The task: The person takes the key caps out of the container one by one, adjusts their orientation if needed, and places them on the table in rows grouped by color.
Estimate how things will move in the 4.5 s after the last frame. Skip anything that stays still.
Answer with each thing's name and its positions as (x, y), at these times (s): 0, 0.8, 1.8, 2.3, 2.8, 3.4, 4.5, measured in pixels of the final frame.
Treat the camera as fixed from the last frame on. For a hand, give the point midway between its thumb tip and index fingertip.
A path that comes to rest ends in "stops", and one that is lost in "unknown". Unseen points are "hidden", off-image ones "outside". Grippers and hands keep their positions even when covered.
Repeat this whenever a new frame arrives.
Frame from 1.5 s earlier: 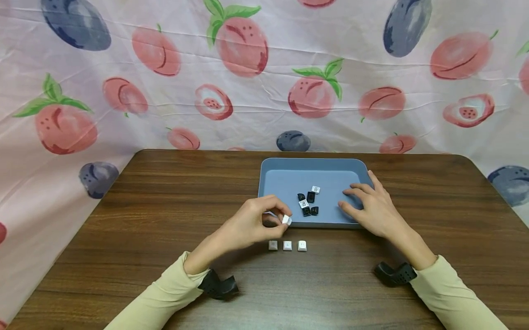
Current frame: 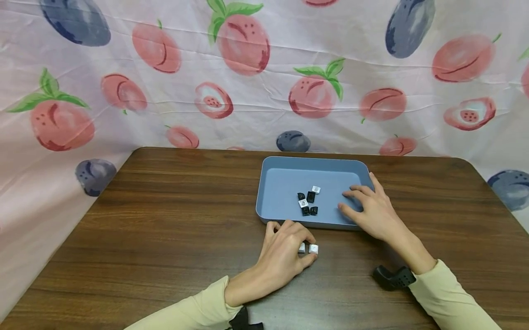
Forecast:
white key cap: (316, 190) (316, 190) (316, 190) (321, 194) (327, 197) (326, 196) (326, 191)
left hand: (306, 249) (306, 244) (265, 193) (265, 193) unknown

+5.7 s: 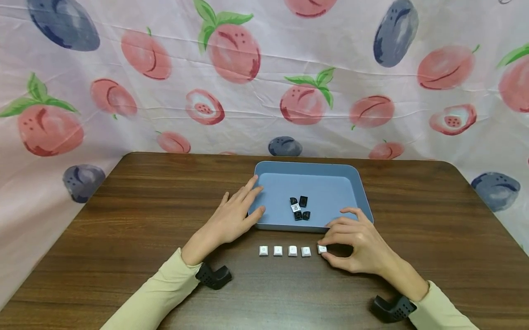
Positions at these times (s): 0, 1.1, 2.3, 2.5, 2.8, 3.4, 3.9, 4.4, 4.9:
white key cap: (295, 207) (295, 207) (305, 205) (314, 202) (317, 210) (323, 226) (326, 228) (327, 217) (329, 212)
right hand: (311, 249) (308, 211) (302, 209) (306, 209) (309, 213) (310, 223) (314, 226) (315, 220) (319, 214)

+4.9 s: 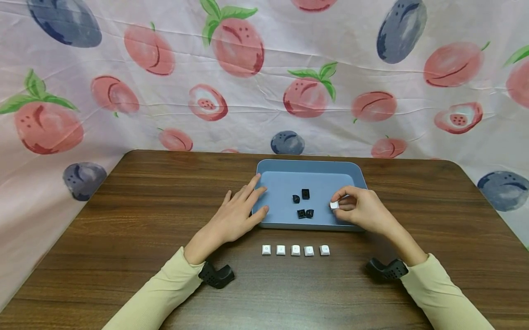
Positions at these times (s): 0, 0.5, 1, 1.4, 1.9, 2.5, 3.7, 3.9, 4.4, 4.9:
white key cap: (334, 205) (338, 196) (347, 229) (337, 245) stops
black key cap: (310, 214) (310, 214) (310, 214) (310, 214) (310, 214) (310, 214) (308, 209) (309, 210) (312, 206) (303, 206)
right hand: (324, 208) (327, 198) (336, 231) (327, 246) (325, 245) (339, 231) (296, 210) (297, 211) (300, 208) (292, 208)

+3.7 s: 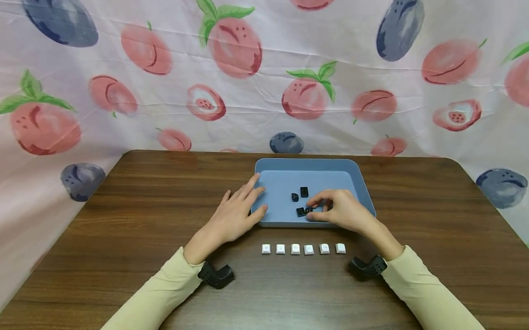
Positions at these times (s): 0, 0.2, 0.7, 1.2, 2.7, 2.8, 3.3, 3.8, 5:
black key cap: (309, 210) (310, 211) (312, 207) (304, 207) (268, 264) (266, 268) (266, 264) stops
right hand: (297, 212) (298, 213) (301, 209) (293, 210) (256, 265) (255, 268) (256, 265) (255, 261) (294, 210)

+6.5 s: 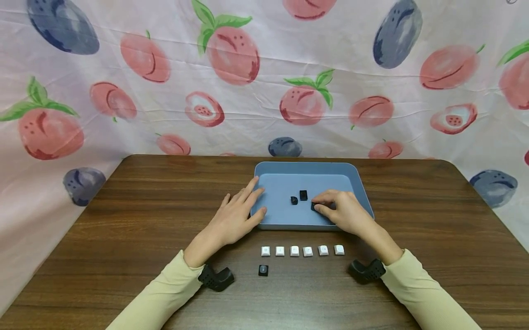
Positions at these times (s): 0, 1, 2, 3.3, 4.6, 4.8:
black key cap: (314, 206) (314, 208) (297, 217) (278, 270) stops
right hand: (304, 203) (302, 209) (286, 219) (267, 270) (292, 208) (287, 206)

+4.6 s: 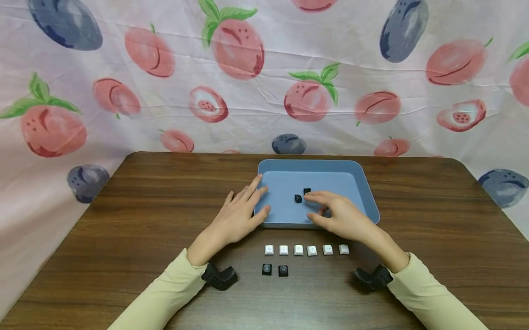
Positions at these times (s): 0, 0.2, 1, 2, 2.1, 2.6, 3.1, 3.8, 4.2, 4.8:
black key cap: (298, 198) (297, 198) (297, 211) (303, 211) (303, 212) (302, 211) (306, 203) (309, 248) (298, 267) (300, 271)
right hand: (296, 205) (291, 203) (287, 211) (292, 213) (293, 212) (290, 212) (291, 205) (295, 249) (285, 268) (286, 272)

